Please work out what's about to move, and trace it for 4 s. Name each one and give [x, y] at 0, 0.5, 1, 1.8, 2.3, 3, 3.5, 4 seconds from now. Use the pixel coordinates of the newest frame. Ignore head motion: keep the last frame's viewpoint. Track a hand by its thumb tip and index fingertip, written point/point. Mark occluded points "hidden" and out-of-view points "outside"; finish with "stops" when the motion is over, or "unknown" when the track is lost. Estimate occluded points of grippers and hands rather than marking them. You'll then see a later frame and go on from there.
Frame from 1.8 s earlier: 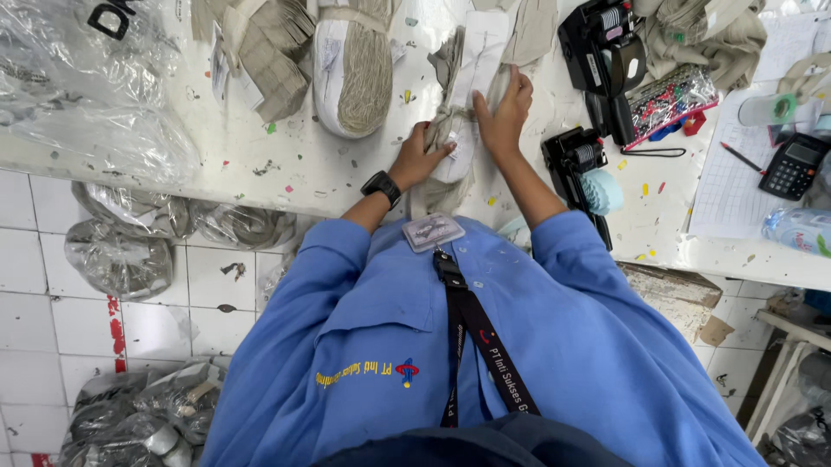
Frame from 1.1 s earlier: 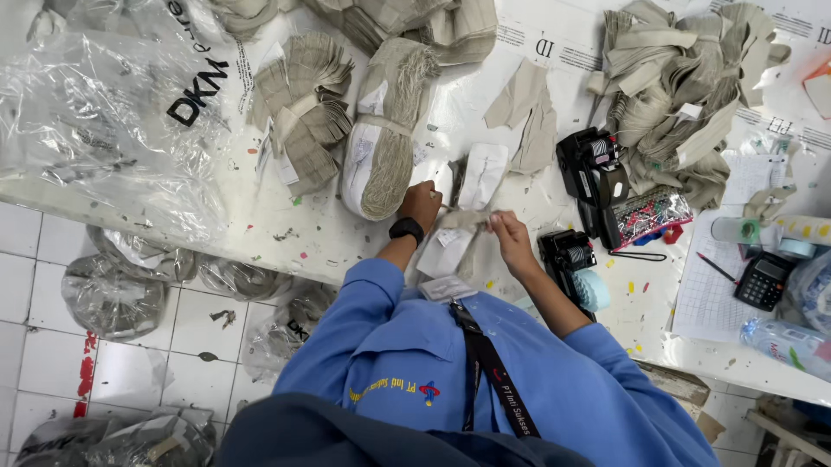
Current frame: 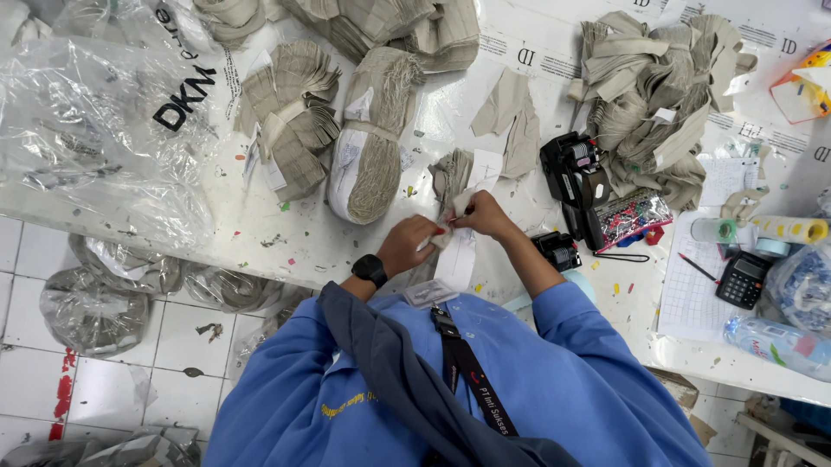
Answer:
left hand: [438, 240]/[440, 234] [436, 205]/[449, 198] [440, 201]/[438, 198] [478, 216]/[447, 176] [435, 183]/[450, 180] [427, 208]/[437, 197] [448, 373]/[448, 362] outside
right hand: [452, 223]/[456, 218] [448, 216]/[451, 222] [450, 222]/[449, 212] [463, 177]/[459, 187] [482, 262]/[485, 226] [477, 295]/[478, 251] [448, 251]/[464, 212] [464, 275]/[488, 243]

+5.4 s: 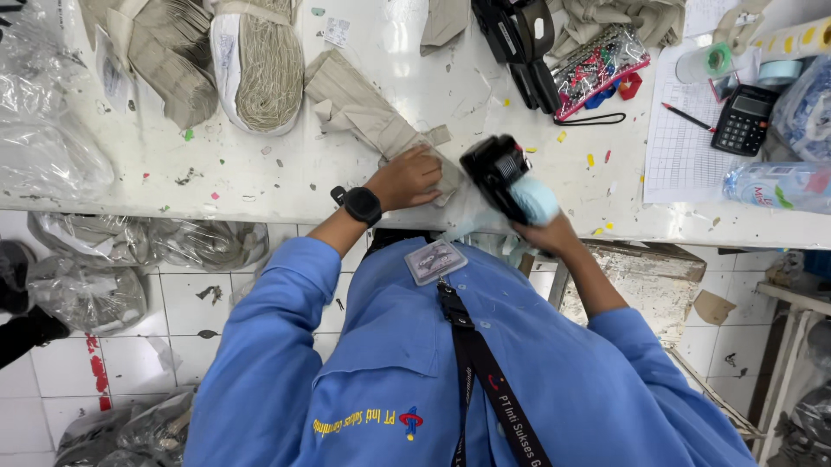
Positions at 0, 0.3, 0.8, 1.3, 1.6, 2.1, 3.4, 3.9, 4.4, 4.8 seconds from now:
small beige fabric bundle with white paper: [380, 125] [379, 124] [377, 122] [376, 120] [379, 120] [377, 117] [371, 114] stops
black label gun with light blue roll: [510, 184] [494, 223] [501, 224] [489, 224] [496, 227] [488, 220] [483, 217] [477, 216] [483, 217] [488, 215]
left hand: [441, 191]/[432, 179] [431, 177]/[432, 175] [441, 169]/[432, 176] [432, 164]/[433, 171] [436, 170]/[430, 173] [433, 167]/[431, 170] [427, 163]/[430, 166] stops
right hand: [505, 223]/[521, 213] [497, 244]/[503, 237] [509, 263]/[517, 252] [491, 254]/[500, 241] [497, 256]/[504, 246] [495, 251]/[504, 248] [494, 248]/[503, 241] [487, 251]/[495, 243] [492, 253]/[505, 248] [493, 254]/[502, 244]

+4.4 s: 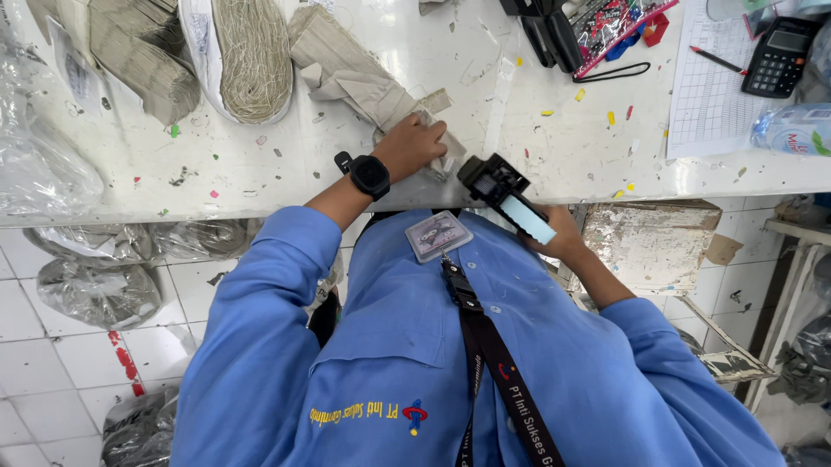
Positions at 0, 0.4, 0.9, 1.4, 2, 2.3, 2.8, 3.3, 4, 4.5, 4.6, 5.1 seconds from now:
small beige fabric bundle with white paper: [373, 87] [374, 84] [372, 83] [371, 83] [370, 81] [366, 81] [374, 79] [372, 75] [363, 76] [364, 75] [363, 74] [367, 63]
black label gun with light blue roll: [505, 195] [509, 192] [493, 183] [500, 191] [502, 192] [520, 190] [516, 183] [499, 194] [498, 196] [495, 189] [495, 186] [531, 168]
left hand: [439, 140]/[437, 146] [442, 139]/[438, 144] [440, 138]/[439, 141] [439, 137]/[434, 142] [442, 137]/[436, 142] [421, 121]/[420, 127] [441, 128]/[436, 132] [439, 130]/[426, 134] [435, 129]/[427, 136] [436, 140]/[426, 142] [434, 133]/[428, 136] [386, 83]/[394, 81]
right hand: [515, 231]/[528, 224] [515, 231]/[524, 219] [509, 224]/[518, 217] [508, 227]/[513, 218] [505, 227]/[511, 215] [526, 233]/[534, 223] [520, 222]/[535, 217] [502, 229]/[511, 219] [504, 234]/[517, 224] [495, 225]/[505, 214] [496, 224]/[505, 210] [518, 209]/[532, 210]

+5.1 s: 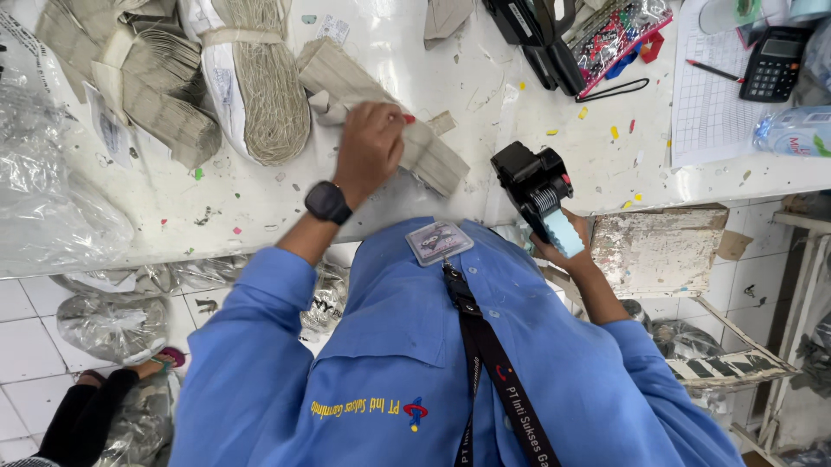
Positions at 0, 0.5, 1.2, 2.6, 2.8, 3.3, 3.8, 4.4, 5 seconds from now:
small beige fabric bundle with white paper: [383, 117] [380, 131] [389, 142] [381, 152] stops
black label gun with light blue roll: [539, 193] [563, 192] [630, 155] stops
left hand: [398, 129]/[407, 127] [455, 129]/[460, 117] [444, 174]/[444, 164] [420, 147]/[413, 130] [420, 153]/[420, 143] [404, 176]/[469, 138] [430, 131]/[492, 110] [465, 157]/[505, 185] [520, 233]/[522, 211]
right hand: [530, 234]/[543, 234] [561, 239]/[576, 236] [629, 199]/[677, 188] [435, 214]/[441, 195] [440, 219]/[449, 211] [428, 265]/[436, 246] [466, 247]/[478, 199] [510, 265]/[522, 259] [529, 260]/[533, 255]

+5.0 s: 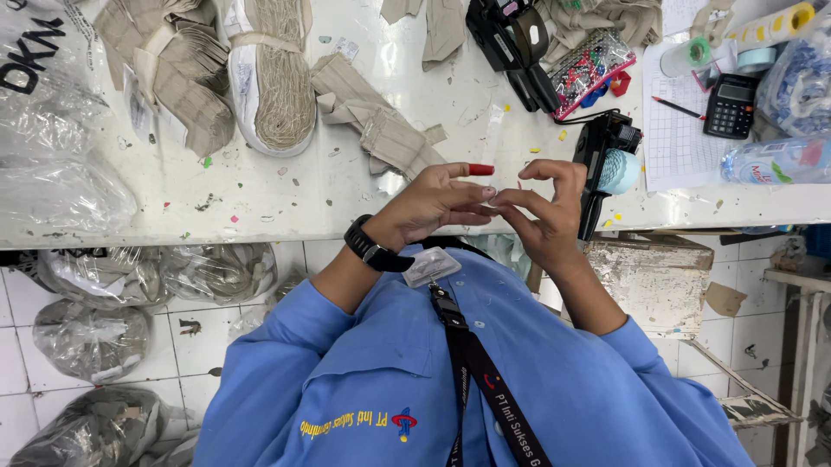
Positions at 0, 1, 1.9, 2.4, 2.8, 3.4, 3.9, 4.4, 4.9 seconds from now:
small beige fabric bundle with white paper: [380, 123] [380, 123] [380, 122] [383, 117] [376, 111] [383, 117] [370, 113] [379, 116] [399, 137]
black label gun with dark roll cover: [513, 43] [513, 43] [513, 43] [510, 34] [507, 21] [514, 48] stops
left hand: [488, 184]/[492, 173] [484, 172]/[463, 130] [402, 150]/[398, 148] [432, 165]/[435, 167] [432, 174]/[431, 171] [384, 123]/[377, 122] [403, 127]/[387, 115] [373, 86]/[368, 80] [396, 108]/[382, 84]
right hand: [492, 196]/[496, 193] [498, 172]/[506, 163] [541, 224]/[548, 210] [524, 97]/[544, 79] [500, 68]/[534, 59] [411, 191]/[419, 151] [409, 172]/[427, 142] [417, 172]/[423, 170] [430, 196]/[439, 156]

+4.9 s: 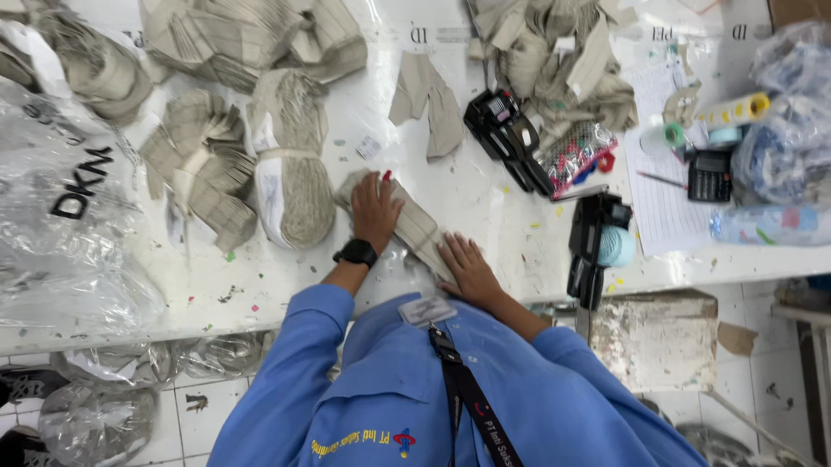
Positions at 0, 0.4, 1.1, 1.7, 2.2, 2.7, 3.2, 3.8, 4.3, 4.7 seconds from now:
small beige fabric bundle with white paper: [406, 226] [411, 218] [410, 221] [403, 220] [406, 221] [405, 221] [401, 219] [398, 216] stops
black label gun with dark roll cover: [508, 136] [508, 136] [506, 134] [520, 292] [511, 311] [508, 310] [492, 300] [484, 296] [492, 303] [479, 295]
left hand: [401, 196]/[388, 178] [462, 257]/[468, 249] [457, 306]/[476, 259] [453, 262]/[451, 259] [460, 260]/[452, 265] [455, 258]/[453, 261] [450, 258]/[447, 260] [447, 256]/[442, 260] [444, 254]/[441, 256] [443, 253]/[438, 254]
right hand: [438, 274]/[443, 237] [572, 279]/[617, 270] [529, 181]/[541, 163] [522, 327]/[530, 325] [524, 346]/[534, 336] [515, 341]/[524, 325] [509, 336]/[518, 319] [497, 334]/[508, 317] [491, 333]/[503, 322] [490, 331]/[502, 321]

